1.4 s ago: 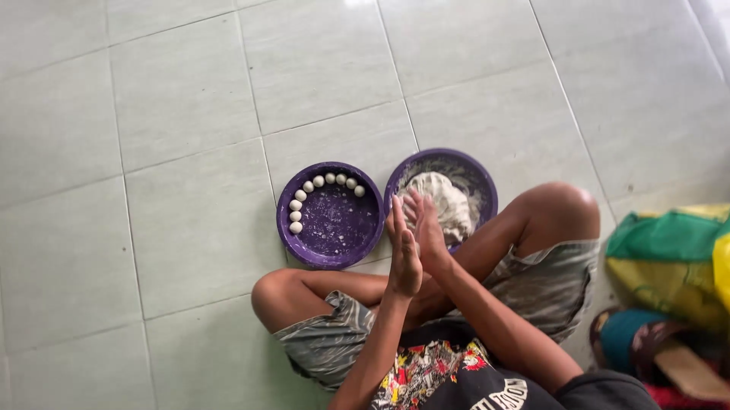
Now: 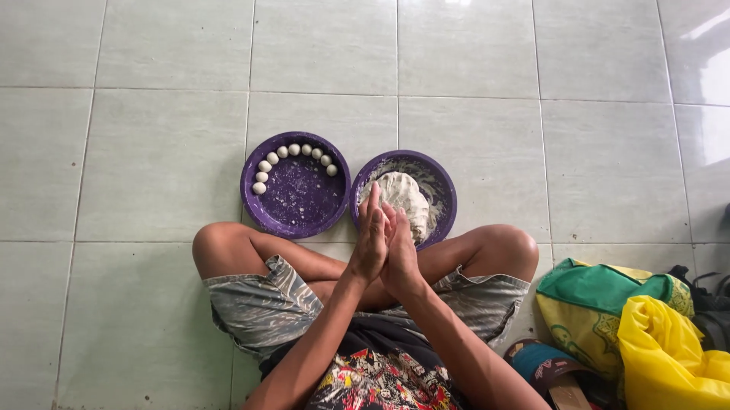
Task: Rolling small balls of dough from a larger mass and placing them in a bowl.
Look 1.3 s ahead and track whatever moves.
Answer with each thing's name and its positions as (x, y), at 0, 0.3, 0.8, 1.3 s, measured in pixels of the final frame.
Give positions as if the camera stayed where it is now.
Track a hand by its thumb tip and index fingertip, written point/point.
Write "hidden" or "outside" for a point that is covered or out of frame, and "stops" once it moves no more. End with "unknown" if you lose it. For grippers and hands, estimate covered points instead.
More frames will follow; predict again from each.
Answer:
left hand: (375, 208)/(374, 179) (388, 202)/(385, 162) (372, 217)/(371, 179) (369, 215)/(367, 174)
right hand: (404, 208)/(388, 194) (404, 203)/(388, 189) (409, 203)/(393, 179) (411, 198)/(395, 180)

